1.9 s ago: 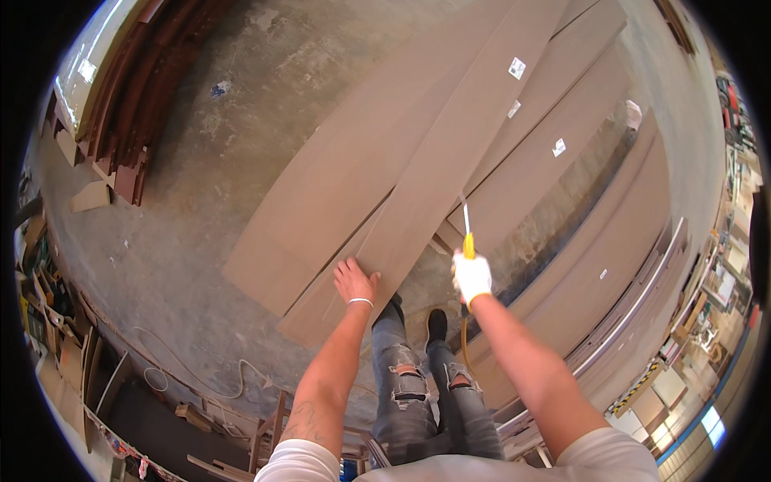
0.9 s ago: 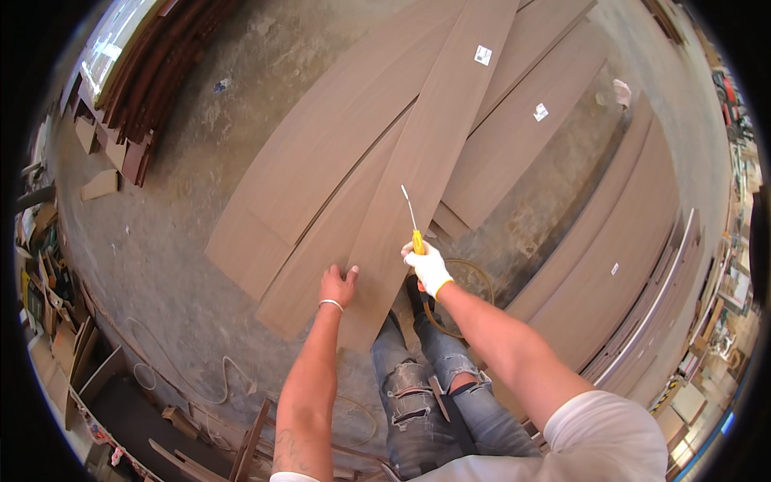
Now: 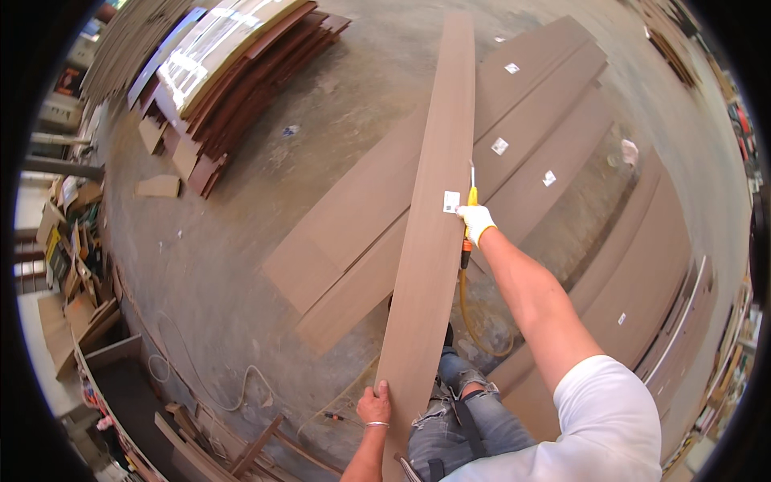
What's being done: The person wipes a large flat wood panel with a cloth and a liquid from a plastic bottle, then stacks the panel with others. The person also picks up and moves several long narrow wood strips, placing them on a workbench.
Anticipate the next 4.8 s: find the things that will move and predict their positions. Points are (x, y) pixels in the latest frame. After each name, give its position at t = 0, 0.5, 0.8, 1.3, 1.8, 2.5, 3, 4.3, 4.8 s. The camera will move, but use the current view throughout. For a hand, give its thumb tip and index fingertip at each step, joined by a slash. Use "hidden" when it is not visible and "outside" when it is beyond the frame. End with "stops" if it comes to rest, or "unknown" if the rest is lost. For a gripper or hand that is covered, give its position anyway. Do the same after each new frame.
yellow air blow gun with hose: (472, 199) (507, 276) (499, 299) (517, 315) (534, 214) (523, 227) (513, 226) (508, 240) (523, 331)
long narrow brown wood strip with label: (431, 235) (457, 291) (451, 312) (440, 338) (402, 391) (394, 401) (394, 403) (403, 410) (387, 391)
left hand: (385, 382)/(376, 396) (349, 428)/(356, 434) (322, 430)/(325, 442) (409, 369)/(375, 372) (364, 432)/(334, 433) (349, 438)/(334, 442) (347, 437)/(337, 441) (355, 442)/(343, 448) (345, 419)/(338, 425)
right hand: (454, 207)/(455, 206) (486, 288)/(488, 277) (479, 311)/(480, 301) (505, 323)/(504, 335) (536, 228)/(533, 233) (533, 243)/(530, 245) (520, 239)/(520, 245) (520, 254)/(519, 254) (518, 341)/(517, 339)

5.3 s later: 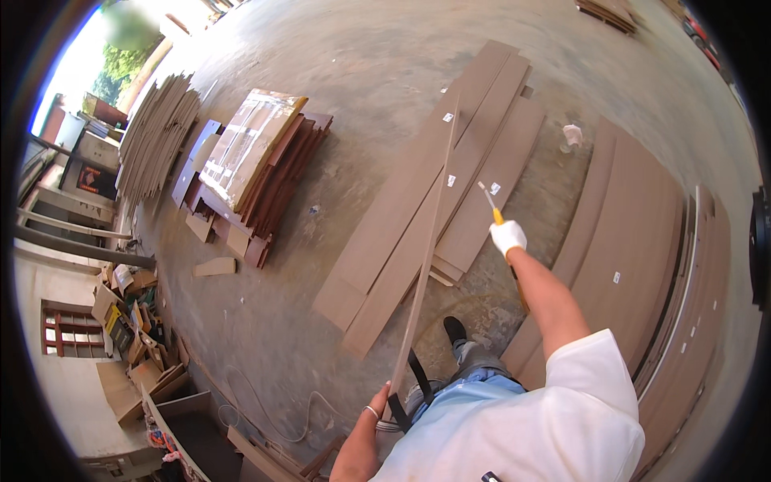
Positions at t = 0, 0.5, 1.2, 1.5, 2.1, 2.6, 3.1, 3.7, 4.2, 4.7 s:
yellow air blow gun with hose: (498, 217) (461, 385) (484, 330) (466, 255) (406, 273) (237, 379) outside outside outside (380, 468)
long narrow brown wood strip with label: (407, 343) (402, 369) (391, 394) (370, 409) (399, 474) outside outside outside outside outside
left hand: (387, 379)/(398, 392) (389, 386)/(403, 396) (375, 402)/(373, 413) (358, 406)/(359, 418) outside outside outside outside outside outside
right hand: (494, 224)/(501, 231) (468, 388)/(471, 384) (482, 342)/(487, 345) (456, 264)/(455, 263) (392, 285)/(390, 287) (242, 393)/(239, 385) outside outside outside (390, 474)/(388, 468)

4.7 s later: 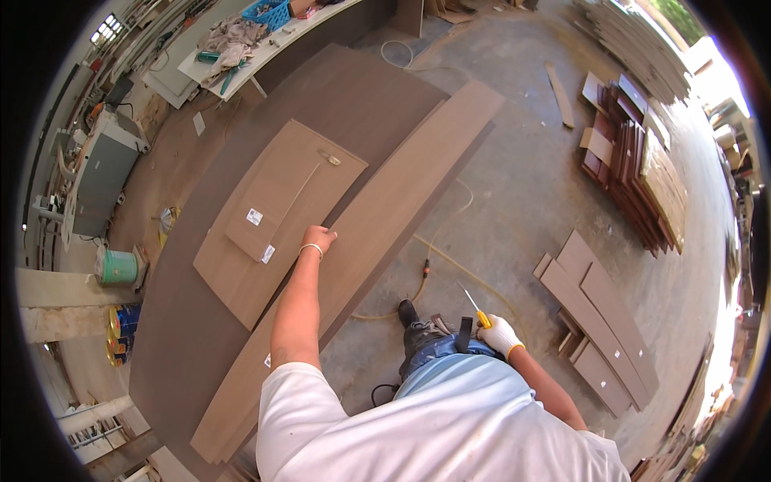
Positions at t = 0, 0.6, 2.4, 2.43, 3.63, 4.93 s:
yellow air blow gun with hose: (483, 319) (533, 348) (538, 357) (535, 352) (572, 369) (611, 400)
long narrow brown wood strip with label: (340, 265) (356, 243) (426, 126) stops
long narrow brown wood strip with label: (592, 325) (592, 325) (598, 329) (598, 328) (607, 341) (613, 355)
left hand: (335, 235)/(330, 232) (328, 237)/(324, 233) (533, 295)/(542, 274) (534, 296)/(543, 275) (538, 321)/(557, 306) (587, 311)/(571, 299)
right hand: (478, 333)/(481, 328) (524, 358)/(524, 351) (537, 352)/(533, 355) (537, 350)/(531, 355) (570, 362)/(568, 363) (611, 390)/(603, 395)

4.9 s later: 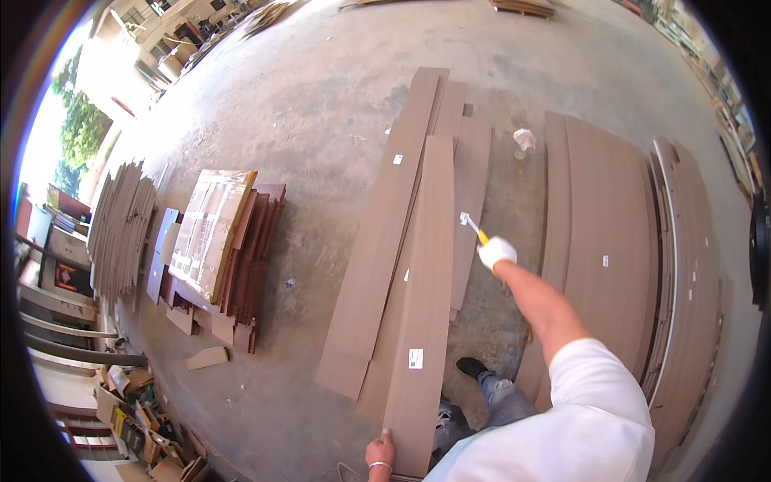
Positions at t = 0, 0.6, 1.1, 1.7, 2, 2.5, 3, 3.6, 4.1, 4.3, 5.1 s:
yellow air blow gun with hose: (483, 239) (489, 367) (490, 294) (484, 290) (470, 273) (398, 323) (284, 472) outside outside outside (437, 481)
long narrow brown wood strip with label: (419, 361) (404, 421) (395, 421) (425, 435) (446, 431) outside outside outside outside outside outside
left hand: (383, 432)/(380, 447) (387, 474)/outside (376, 476)/(382, 481) (400, 479)/outside outside outside outside outside outside outside outside
right hand: (470, 254)/(480, 262) (497, 366)/(499, 363) (497, 303)/(500, 303) (475, 300)/(475, 300) (453, 294)/(448, 303) (382, 342)/(378, 338) (291, 480)/(292, 475) outside outside outside outside/(438, 481)

